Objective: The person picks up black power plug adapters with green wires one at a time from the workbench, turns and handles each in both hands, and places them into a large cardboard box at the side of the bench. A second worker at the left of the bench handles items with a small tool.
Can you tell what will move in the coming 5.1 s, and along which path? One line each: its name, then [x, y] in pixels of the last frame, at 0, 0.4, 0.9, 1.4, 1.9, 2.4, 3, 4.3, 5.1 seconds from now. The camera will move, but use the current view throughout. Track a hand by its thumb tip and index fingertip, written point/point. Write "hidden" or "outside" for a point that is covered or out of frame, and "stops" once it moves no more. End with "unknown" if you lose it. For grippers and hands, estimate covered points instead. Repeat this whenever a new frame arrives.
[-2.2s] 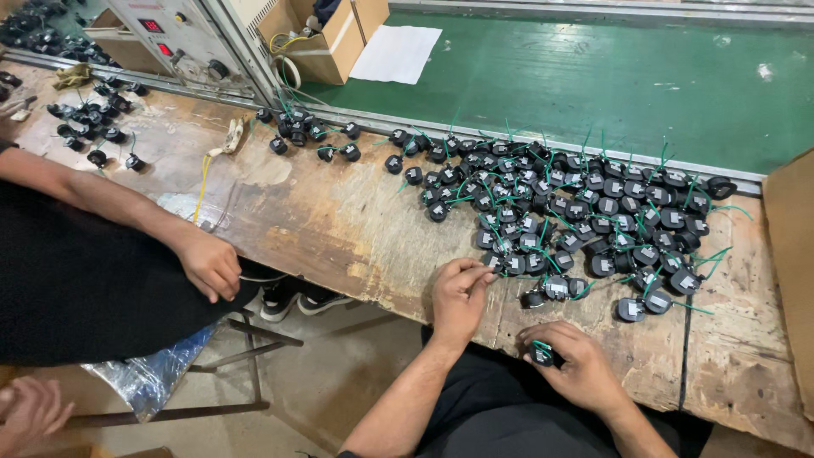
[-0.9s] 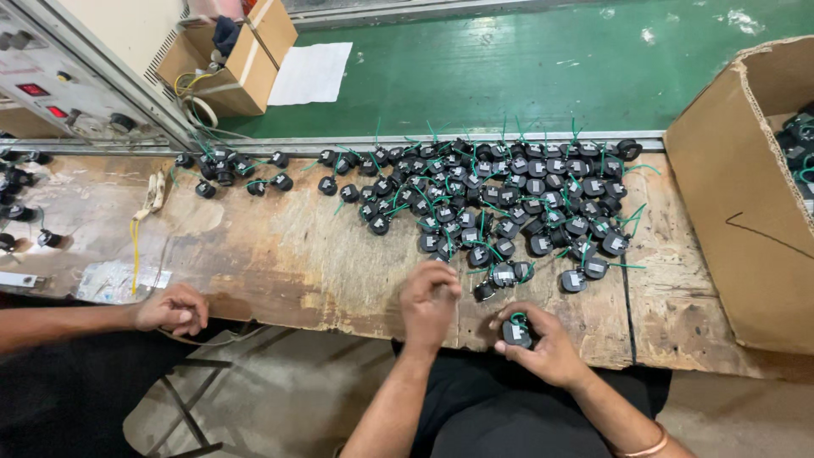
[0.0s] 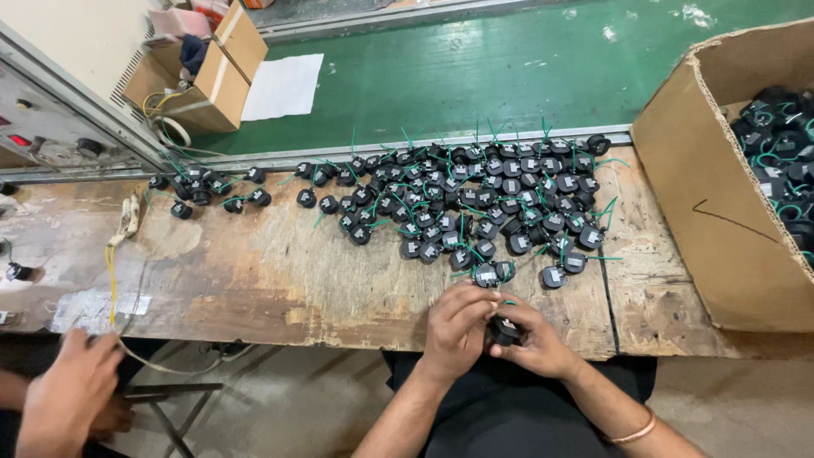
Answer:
black adapter with green wire: [504, 331] [500, 337] [527, 321] [529, 329] [521, 333] [513, 346] [529, 320] [527, 329] [531, 319]
black adapter with green wire: [411, 249] [411, 249] [408, 248] [377, 274] [431, 314] [493, 339] [509, 312] [508, 312] [516, 300]
black adapter with green wire: hidden hidden hidden [400, 255] [400, 255] [400, 255] [400, 255] [487, 325] [498, 305]
black adapter with green wire: [429, 253] [429, 253] [429, 253] [429, 253] [429, 253] [429, 253] [429, 253] [429, 253] [487, 326]
left hand: [487, 308]/[492, 304] [497, 324]/[477, 318] [421, 250]/[406, 238] [388, 269]/[375, 251] [424, 295]/[422, 290] [485, 342]/[484, 331] [360, 277]/[355, 260] [481, 313]/[463, 307] [482, 320]/[480, 312]
right hand: [485, 349]/[480, 305] [487, 326]/[488, 307] [501, 331]/[516, 309] [492, 334]/[513, 327] [491, 341]/[485, 302] [484, 358]/[482, 319] [510, 323]/[493, 299] [489, 338]/[490, 305] [505, 327]/[501, 284]

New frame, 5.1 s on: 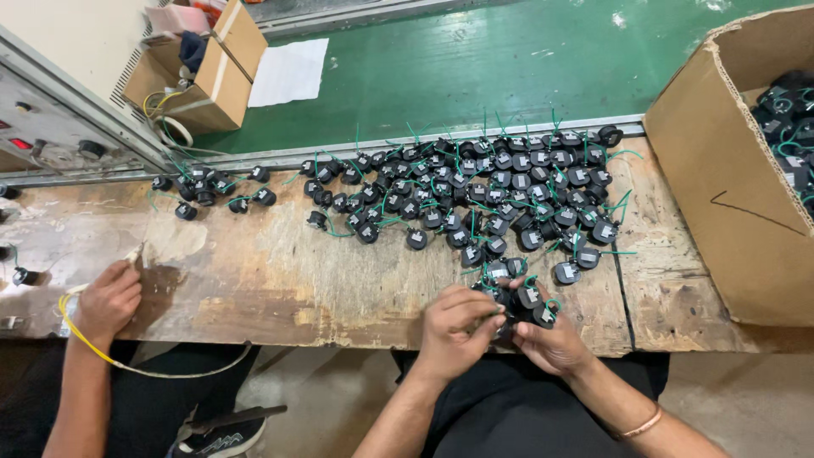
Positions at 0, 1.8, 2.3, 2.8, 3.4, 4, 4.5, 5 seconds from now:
black adapter with green wire: [417, 238] [432, 273] [504, 330] [499, 338] [512, 338] [510, 340] [525, 333] [524, 332]
black adapter with green wire: [479, 290] [479, 290] [479, 290] [479, 290] [479, 290] [476, 291] [509, 323] [506, 337]
left hand: [493, 317]/[491, 309] [443, 263]/[429, 250] [499, 308]/[499, 299] [504, 329]/[488, 318] [499, 344]/[500, 333] [474, 307]/[465, 281] [485, 328]/[502, 313] [495, 326]/[498, 319]
right hand: [517, 323]/[511, 280] [766, 273]/[798, 249] [495, 349]/[485, 313] [487, 348]/[490, 324] [492, 355]/[489, 324] [498, 351]/[486, 331] [492, 339]/[490, 302] [498, 353]/[485, 312]

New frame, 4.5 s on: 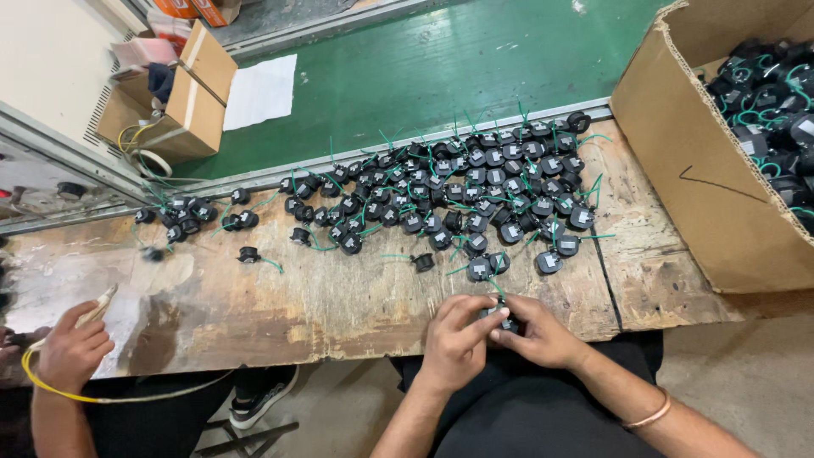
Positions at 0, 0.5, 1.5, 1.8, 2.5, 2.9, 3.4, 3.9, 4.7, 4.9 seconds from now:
black adapter with green wire: [500, 318] [498, 332] [511, 309] [510, 309] [506, 310] [510, 304] hidden hidden hidden hidden
black adapter with green wire: [422, 262] [422, 262] [451, 298] [507, 322] [495, 339] [492, 333] [525, 325] [527, 324] [528, 329] [555, 311]
black adapter with green wire: [440, 239] [440, 239] [440, 239] [440, 239] [440, 239] [440, 239] [443, 242] [502, 321] [502, 325] [530, 305]
left hand: [478, 325]/[493, 308] [487, 322]/[489, 315] [466, 302]/[465, 291] [468, 298]/[465, 280] [483, 349]/[479, 334] [493, 320]/[476, 317] [452, 260]/[453, 246] [488, 305]/[489, 295] [487, 301]/[480, 289] [490, 298]/[493, 272]
right hand: [488, 335]/[482, 298] [494, 348]/[478, 308] [496, 337]/[483, 298] [492, 348]/[484, 321] [494, 360]/[483, 329] [486, 346]/[482, 315] [494, 339]/[508, 323] [494, 343]/[487, 299] [495, 342]/[492, 308] [520, 326]/[509, 295]

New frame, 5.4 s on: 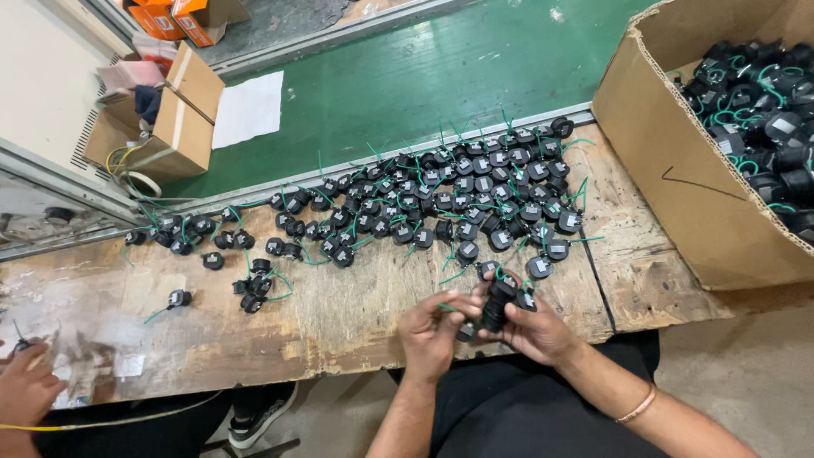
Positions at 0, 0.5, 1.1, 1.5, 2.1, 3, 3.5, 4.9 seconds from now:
black adapter with green wire: [524, 300] [525, 318] hidden hidden hidden hidden hidden hidden
black adapter with green wire: [466, 331] [481, 319] [504, 296] [498, 297] [499, 287] hidden hidden hidden
black adapter with green wire: [424, 238] [424, 238] [425, 243] [428, 248] [496, 307] [502, 309] [511, 311] hidden
black adapter with green wire: [403, 233] [403, 233] [403, 233] [403, 233] [403, 233] [403, 233] [413, 241] [485, 324]
left hand: [462, 308]/[459, 292] [474, 317]/[460, 310] [418, 257]/[416, 245] [416, 263]/[417, 250] [478, 300]/[480, 291] [500, 299]/[496, 285] [404, 243]/[400, 231] [498, 320]/[477, 310]
right hand: [503, 305]/[484, 272] [485, 330]/[483, 294] [518, 295]/[502, 264] [515, 301]/[502, 267] [504, 311]/[505, 265] [503, 312]/[508, 264] [529, 292]/[507, 259] [485, 341]/[482, 280]

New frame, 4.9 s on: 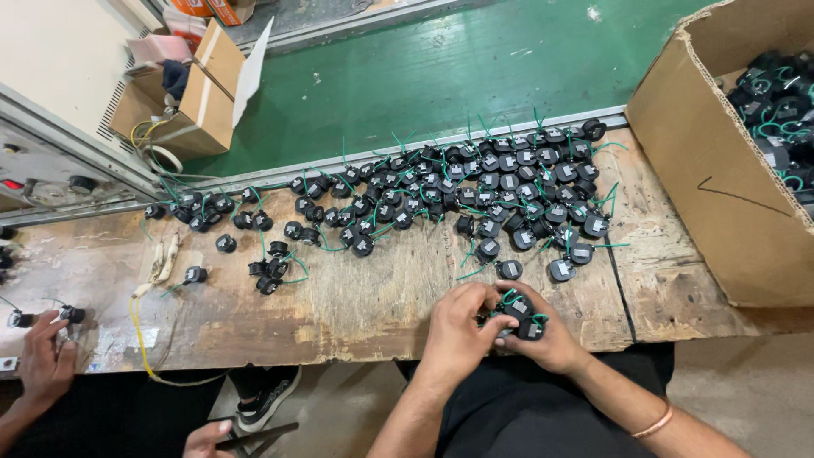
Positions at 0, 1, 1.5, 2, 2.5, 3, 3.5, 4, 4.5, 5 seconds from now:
black adapter with green wire: [499, 323] [530, 307] hidden hidden hidden hidden hidden hidden hidden hidden
left hand: [512, 320]/[491, 309] [446, 272]/[436, 264] [453, 274]/[445, 269] [452, 273]/[443, 267] [421, 269]/[393, 248] [556, 449]/[587, 413] [500, 455]/[523, 411] [560, 424]/[560, 392] [528, 381]/[512, 294] [553, 372]/[536, 334]
right hand: [496, 340]/[497, 279] [549, 313]/[557, 259] [770, 259]/outside [781, 243]/[803, 216] [543, 356]/[534, 316] [550, 436]/[499, 368] outside/[527, 443] [511, 446]/[483, 374] [542, 397]/[531, 308] [519, 435]/[484, 376]

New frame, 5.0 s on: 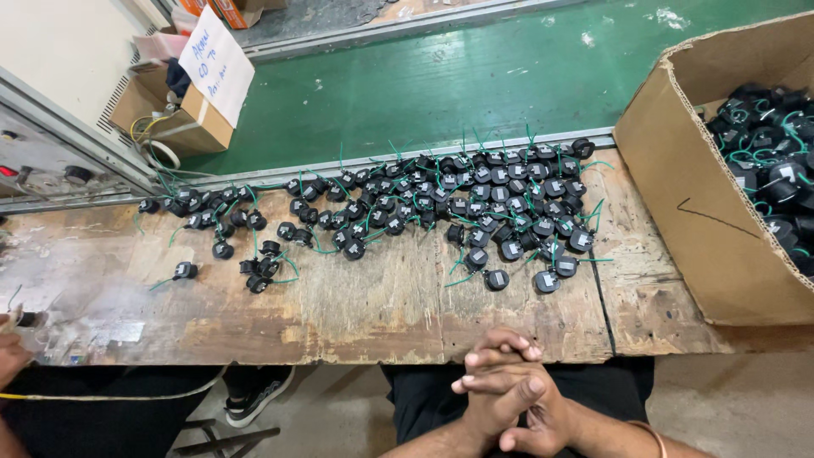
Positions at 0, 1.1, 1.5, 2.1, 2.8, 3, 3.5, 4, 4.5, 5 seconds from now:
black adapter with green wire: hidden [427, 254] [493, 324] [489, 320] [506, 318] [506, 329] hidden hidden hidden hidden
black adapter with green wire: hidden [431, 240] [431, 240] [431, 240] [476, 311] [495, 325] [501, 337] [498, 331] [500, 324] hidden
black adapter with green wire: [455, 233] [455, 233] [455, 233] [455, 233] [455, 233] [455, 233] [455, 233] [479, 269] [505, 310] [502, 334]
left hand: [535, 382]/[520, 344] [430, 252]/[434, 244] [486, 303]/[482, 296] [489, 308]/[473, 300] [468, 290]/[469, 282] [496, 305]/[500, 298] [503, 323]/[487, 310] [446, 263]/[447, 232] [493, 310]/[486, 299] [495, 330]/[495, 324]
right hand: [499, 444]/[467, 383] [492, 335]/[483, 307] [482, 338]/[476, 303] [490, 329]/[486, 300] [491, 330]/[490, 289] [483, 338]/[484, 314] [481, 347]/[482, 324] [491, 344]/[482, 303] [487, 338]/[490, 298] [487, 349]/[487, 320]

